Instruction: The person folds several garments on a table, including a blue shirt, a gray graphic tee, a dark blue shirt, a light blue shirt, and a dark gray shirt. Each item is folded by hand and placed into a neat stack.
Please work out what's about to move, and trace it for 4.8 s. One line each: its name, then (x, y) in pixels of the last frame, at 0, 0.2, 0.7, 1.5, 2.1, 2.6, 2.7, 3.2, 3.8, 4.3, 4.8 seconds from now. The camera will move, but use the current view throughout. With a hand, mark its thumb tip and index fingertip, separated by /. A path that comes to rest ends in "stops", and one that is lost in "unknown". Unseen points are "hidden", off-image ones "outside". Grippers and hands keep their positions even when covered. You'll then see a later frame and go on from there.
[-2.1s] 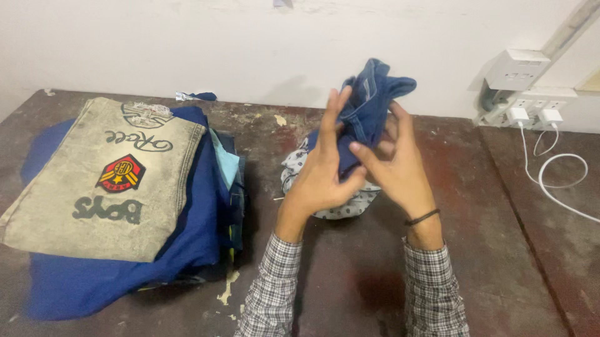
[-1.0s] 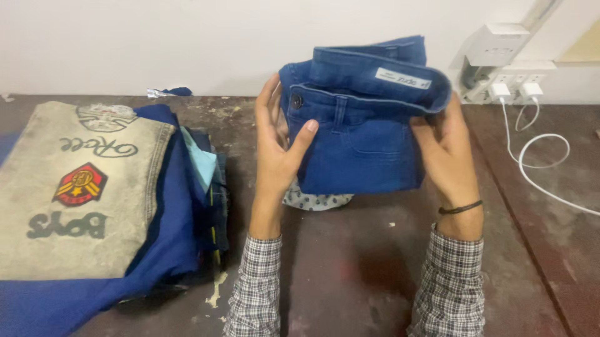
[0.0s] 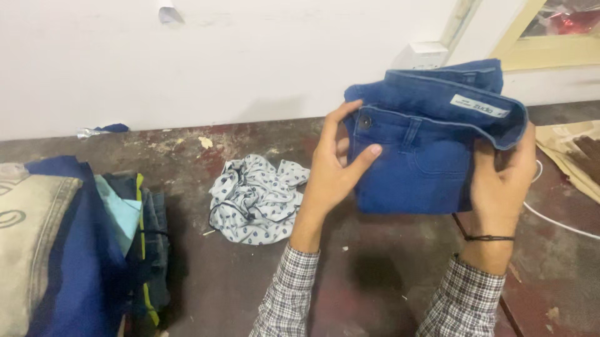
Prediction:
folded blue denim jeans with white label: (424, 142) (415, 144) (388, 164) (372, 181) stops
folded gray-beige garment with Boys graphic: (28, 248) (28, 248) (28, 248) (28, 248) (28, 248) (28, 248) (28, 248) (28, 248) (28, 248) outside outside
left hand: (378, 149)/(358, 103) (372, 144)/(356, 106) (359, 158)/(340, 137) (372, 180)/(361, 153) (368, 180)/(357, 155) (356, 175)/(348, 160) (350, 169)/(342, 154) (200, 191)/(186, 158) outside outside outside
right hand: (480, 134)/(498, 112) (465, 130)/(482, 104) (425, 143)/(443, 110) (384, 165)/(392, 146) (378, 165)/(384, 146) (382, 164)/(387, 151) (380, 157)/(383, 144) (279, 184)/(275, 164) (12, 295)/(1, 265) (6, 314)/(8, 259) outside

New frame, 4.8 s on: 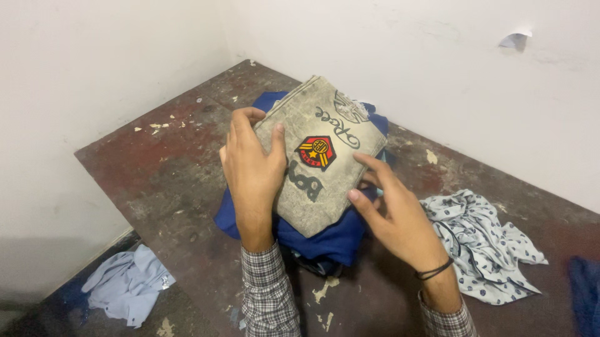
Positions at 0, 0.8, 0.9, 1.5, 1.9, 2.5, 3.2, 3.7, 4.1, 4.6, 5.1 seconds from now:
folded gray-beige garment with Boys graphic: (317, 154) (377, 132) (393, 140) (542, 160) outside outside outside outside outside outside outside
left hand: (279, 125)/(256, 115) (334, 130)/(309, 117) (352, 131)/(328, 115) (441, 152)/(425, 107) (576, 187)/(563, 130) outside (578, 170)/(549, 132) outside outside outside/(584, 143) (563, 185)/(544, 131)
right hand: (350, 192)/(360, 155) (396, 171)/(450, 121) (412, 170)/(447, 120) outside outside outside outside outside outside outside outside

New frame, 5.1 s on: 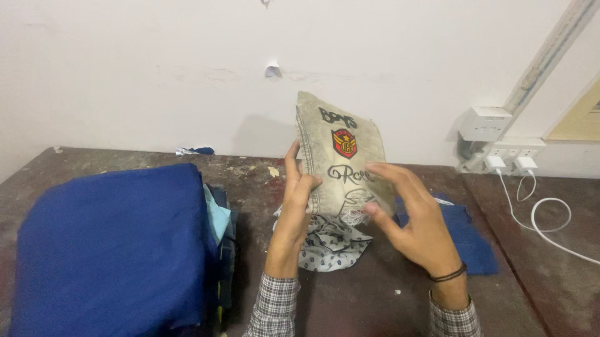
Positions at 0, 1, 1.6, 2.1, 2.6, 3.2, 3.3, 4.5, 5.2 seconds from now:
folded gray-beige garment with Boys graphic: (343, 157) (396, 174) (482, 181) (441, 226) stops
left hand: (316, 178)/(299, 141) (355, 177)/(350, 152) (428, 220)/(394, 163) (421, 247)/(407, 214) (421, 250)/(414, 216) (425, 250)/(425, 220) (424, 251)/(422, 222) (377, 218)/(380, 186) (58, 250)/(29, 233)
right hand: (365, 205)/(371, 168) (420, 174)/(479, 124) (507, 178)/(579, 142) (461, 219)/(471, 195) (440, 199)/(453, 180) (436, 200)/(441, 188) (434, 202)/(440, 190) (408, 182)/(405, 171) (261, 221)/(257, 205)

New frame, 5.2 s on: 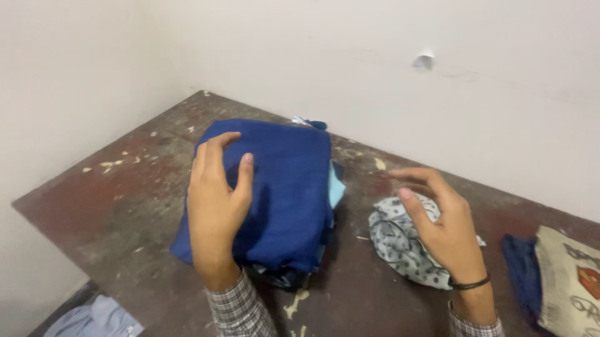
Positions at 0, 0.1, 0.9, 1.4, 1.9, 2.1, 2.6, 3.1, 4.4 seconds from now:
folded royal blue trousers: (262, 192) (262, 192) (267, 191) (267, 183) (281, 176) (280, 189) (281, 185) (317, 182) (457, 198)
left hand: (247, 154)/(232, 135) (221, 160)/(201, 145) (226, 158)/(200, 140) (221, 152)/(195, 123) (250, 149)/(220, 121) (239, 153)/(204, 133) (227, 154)/(210, 138) (290, 160)/(267, 150) (390, 156)/(373, 131)
right hand: (403, 190)/(398, 175) (371, 178)/(368, 161) (310, 205)/(326, 168) (325, 190)/(344, 156) (325, 184)/(330, 165) (325, 186)/(332, 162) (330, 183)/(338, 155) (362, 181)/(338, 168) (512, 200)/(557, 164)

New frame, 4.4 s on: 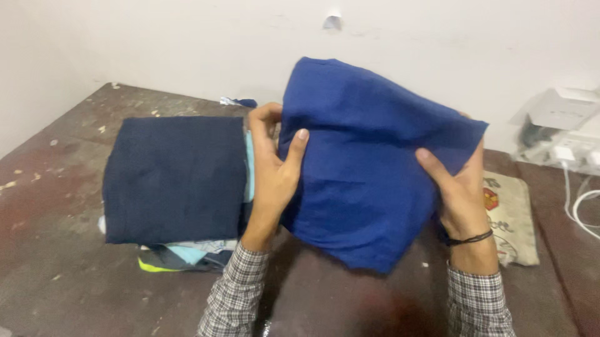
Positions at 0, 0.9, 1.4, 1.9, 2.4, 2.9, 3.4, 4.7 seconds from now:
folded royal blue trousers: (370, 161) (435, 170) (428, 174) (452, 184) (433, 162) (416, 159) (408, 169) (390, 199)
left hand: (304, 132)/(283, 109) (384, 134)/(378, 114) (368, 146)/(367, 114) (383, 136)/(370, 111) (442, 166)/(416, 120) (392, 132)/(393, 117) (374, 156)/(390, 117) (373, 176)/(397, 138)
right hand: (417, 154)/(447, 116) (486, 162)/(505, 132) (476, 186)/(481, 157) (505, 164)/(542, 136) (416, 189)/(421, 148) (375, 221)/(378, 173) (447, 173)/(464, 139) (431, 189)/(486, 118)

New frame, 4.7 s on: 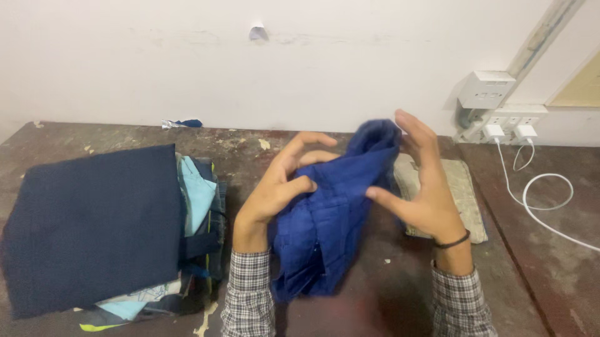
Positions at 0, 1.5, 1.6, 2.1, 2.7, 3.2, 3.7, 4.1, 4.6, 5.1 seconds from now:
folded royal blue trousers: (330, 211) (411, 187) (418, 185) (461, 187) (434, 200) (442, 189) (441, 195) stops
left hand: (310, 189)/(328, 148) (351, 190)/(348, 165) (359, 182)/(352, 148) (405, 152)/(397, 139) (397, 171)/(385, 157) (404, 171)/(385, 144) (408, 161)/(398, 133) (421, 183)/(416, 158) (424, 189)/(418, 163) (404, 179)/(403, 160)
right hand: (367, 194)/(405, 118) (462, 149)/(463, 140) (471, 146)/(476, 140) (530, 160)/(532, 159) (480, 184)/(500, 171) (501, 168)/(523, 152) (475, 163)/(491, 144) (450, 165)/(460, 150) (440, 175)/(451, 159) (441, 162)/(445, 152)

